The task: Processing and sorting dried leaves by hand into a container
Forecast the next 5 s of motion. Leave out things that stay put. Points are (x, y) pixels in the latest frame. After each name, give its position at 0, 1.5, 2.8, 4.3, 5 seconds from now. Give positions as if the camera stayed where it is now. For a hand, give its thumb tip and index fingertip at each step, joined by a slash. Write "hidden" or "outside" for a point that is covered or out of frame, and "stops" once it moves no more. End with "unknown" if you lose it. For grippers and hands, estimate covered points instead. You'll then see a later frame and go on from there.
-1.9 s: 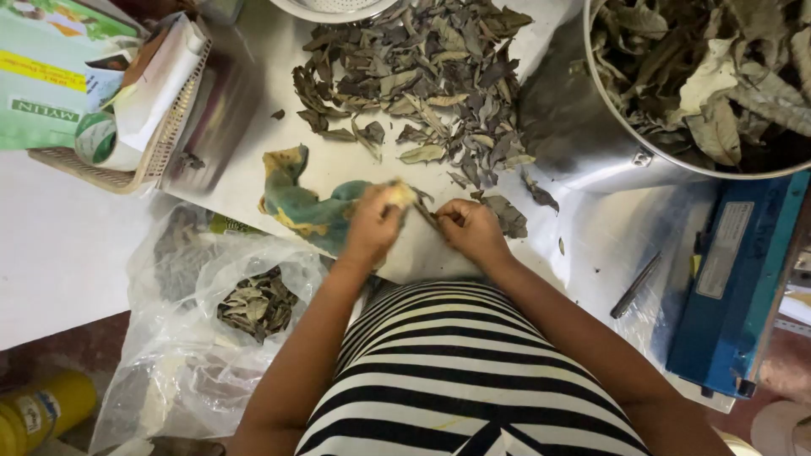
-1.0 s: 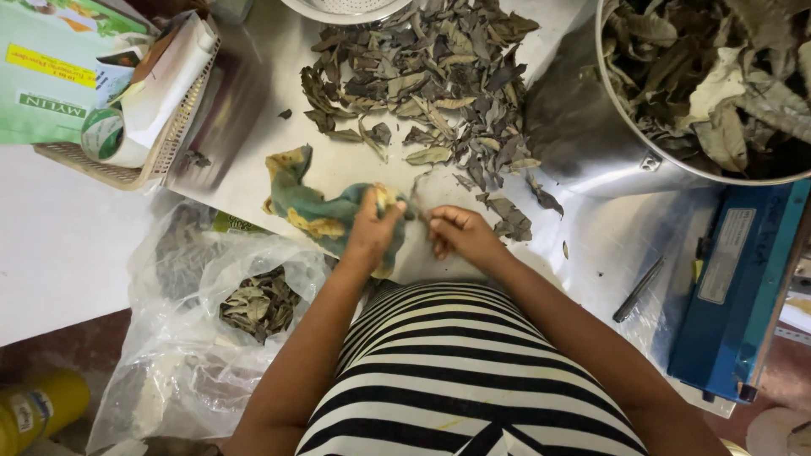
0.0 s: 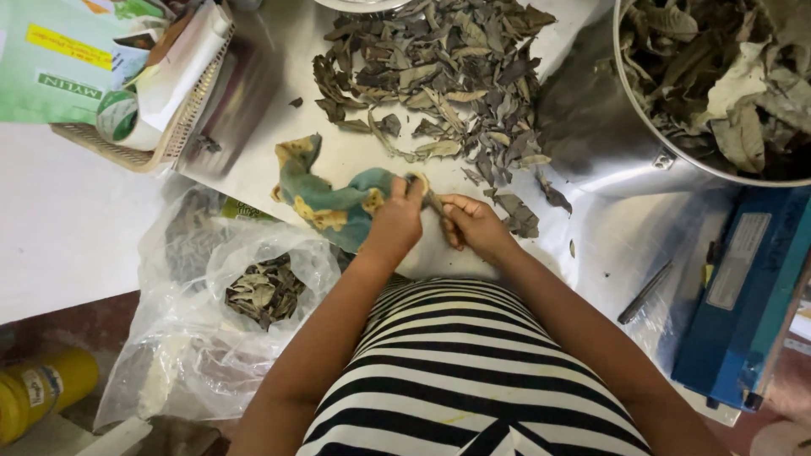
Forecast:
small narrow dried leaf: (433, 201) hidden (422, 203) (425, 200) (434, 172)
left hand: (413, 209)/(421, 182) (403, 220)/(403, 192) (408, 211)/(408, 183) (417, 211)/(420, 183) (415, 211)/(414, 184)
right hand: (445, 209)/(433, 201) (462, 169)/(455, 163) (428, 208)/(427, 204) (422, 200)/(422, 194) (447, 181)/(447, 175)

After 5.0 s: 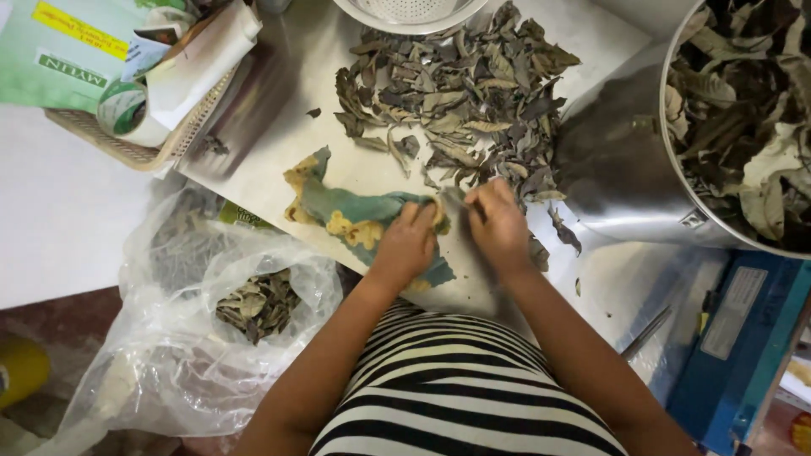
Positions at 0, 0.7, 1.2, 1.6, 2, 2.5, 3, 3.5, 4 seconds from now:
small narrow dried leaf: (456, 199) (458, 229) (445, 228) (458, 228) (452, 226) (466, 232) (450, 215) (450, 224) (459, 244)
left hand: (431, 235)/(433, 208) (442, 243)/(447, 228) (420, 231)/(425, 224) (434, 230)/(439, 230) (431, 225)/(434, 219) (456, 239)/(456, 234) (430, 226)/(429, 216) (406, 213)/(402, 203) (439, 248)/(452, 234)
right hand: (468, 209)/(470, 204) (458, 238)/(457, 223) (459, 233)/(462, 227) (463, 232)/(464, 229) (463, 233)/(464, 231) (464, 236)/(464, 230) (464, 229)/(461, 224) (463, 230)/(462, 228) (454, 257)/(457, 254)

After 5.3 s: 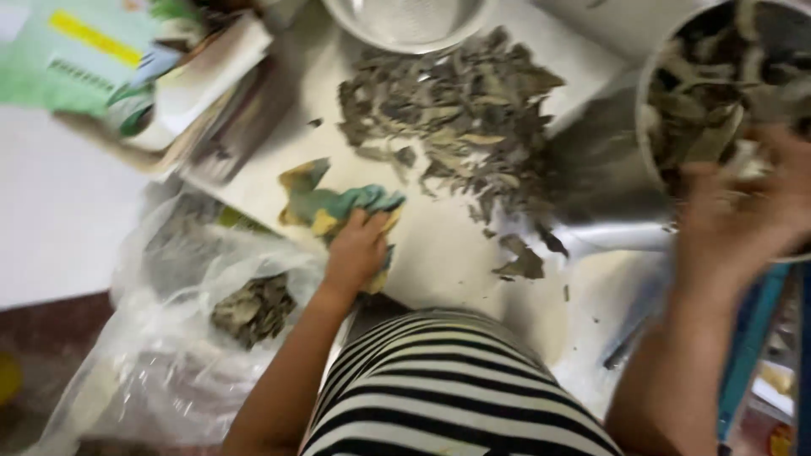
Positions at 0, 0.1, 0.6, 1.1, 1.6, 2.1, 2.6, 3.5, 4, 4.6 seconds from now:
green and yellow cloth: (337, 209) (339, 214) (335, 209) (338, 207) (338, 207) (342, 216) (355, 220) stops
long pale dried leaf: hidden hidden hidden hidden (501, 145) (450, 243) (445, 236) (427, 189) stops
left hand: (381, 238)/(386, 217) (381, 239)/(387, 216) (383, 238)/(388, 217) (385, 236)/(390, 216) (386, 237)/(391, 215) (441, 237)/(435, 209) (432, 223)/(430, 216) (453, 251)/(451, 243) (430, 255)/(422, 249) (435, 268)/(438, 256)
right hand: (709, 170)/(738, 154) (729, 165)/(736, 166) (434, 159)/(434, 138) (449, 158)/(444, 141) (501, 146)/(503, 131) (459, 242)/(454, 227) (464, 247)/(460, 236) (465, 246)/(468, 234) (441, 255)/(449, 252) (447, 269)/(441, 251)

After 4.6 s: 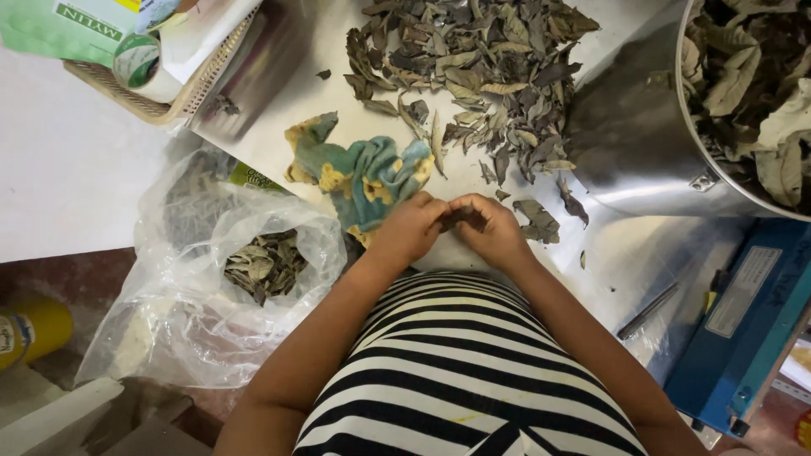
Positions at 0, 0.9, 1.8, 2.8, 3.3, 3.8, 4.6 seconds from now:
green and yellow cloth: (357, 171) (357, 171) (351, 172) (354, 182) (348, 180) (349, 182) (341, 175)
dark brown curled dried leaf: (456, 218) (446, 221) (442, 226) (450, 230) (448, 228) (449, 229) (442, 230)
left hand: (442, 225)/(446, 214) (442, 233)/(434, 223) (431, 205)/(422, 176) (442, 234)/(447, 230) (441, 225)/(430, 227) (428, 237)/(429, 235) (410, 223)/(409, 226)
right hand: (454, 226)/(447, 206) (454, 228)/(453, 216) (444, 242)/(437, 221) (441, 246)/(438, 213) (448, 251)/(438, 209) (450, 250)/(438, 209) (436, 247)/(449, 225)

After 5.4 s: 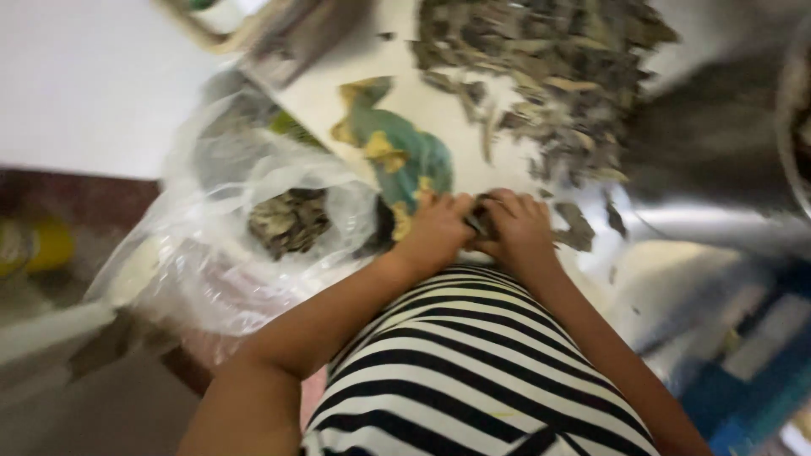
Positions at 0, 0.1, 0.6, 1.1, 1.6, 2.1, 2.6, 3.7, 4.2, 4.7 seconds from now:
long pale dried leaf: (488, 132) (488, 132) (488, 132) (488, 132) (488, 132) (488, 132) (488, 132) (538, 174) (503, 194) (505, 192)
dark brown curled dried leaf: (482, 219) (475, 212) (504, 187) (501, 191) (509, 205) (560, 207) hidden hidden hidden hidden
left hand: (471, 239)/(469, 240) (462, 241)/(467, 240) (458, 211)/(472, 179) (487, 209)/(504, 206) (490, 207)/(512, 194) (454, 184)/(472, 163) (442, 187)/(465, 156) (526, 202)/(520, 163) (504, 204)/(499, 192) (498, 208)/(479, 208)
right hand: (473, 248)/(480, 202) (477, 247)/(483, 200) (505, 197)/(504, 189) (505, 213)/(507, 201) (514, 195)/(508, 189) (540, 214)/(536, 201) outside (545, 171)/(552, 166) (516, 190)/(546, 161) (510, 194)/(534, 179)

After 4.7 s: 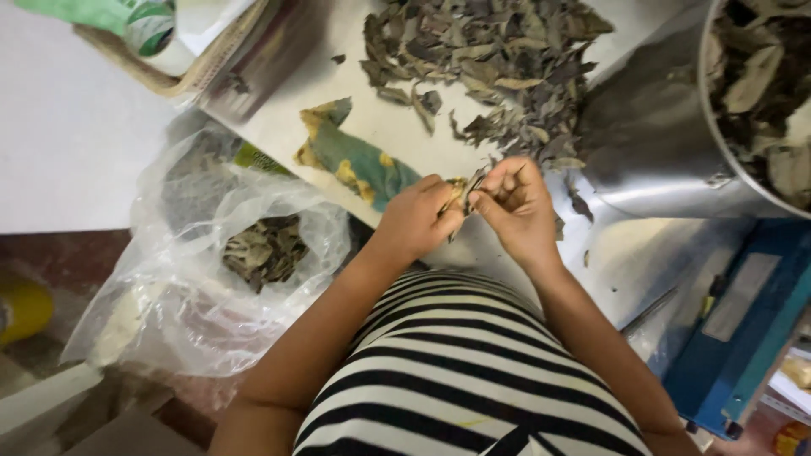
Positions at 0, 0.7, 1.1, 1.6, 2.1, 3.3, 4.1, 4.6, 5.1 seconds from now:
long pale dried leaf: (469, 194) (458, 209) (454, 208) (459, 202) (456, 207) (465, 201) (455, 204) (446, 210) (465, 209)
left hand: (463, 209)/(445, 212) (462, 219)/(445, 212) (461, 212)/(439, 218) (454, 208)/(442, 204) (441, 211)/(451, 209) (458, 200)/(460, 194) (443, 247)/(447, 235) (436, 201)/(431, 194) (460, 201)/(467, 188)
right hand: (471, 195)/(490, 178) (460, 198)/(465, 190) (457, 207)/(462, 189) (469, 199)/(453, 191) (456, 205)/(449, 194) (462, 207)/(459, 185) (462, 215)/(459, 172) (464, 215)/(450, 203) (468, 205)/(460, 196)

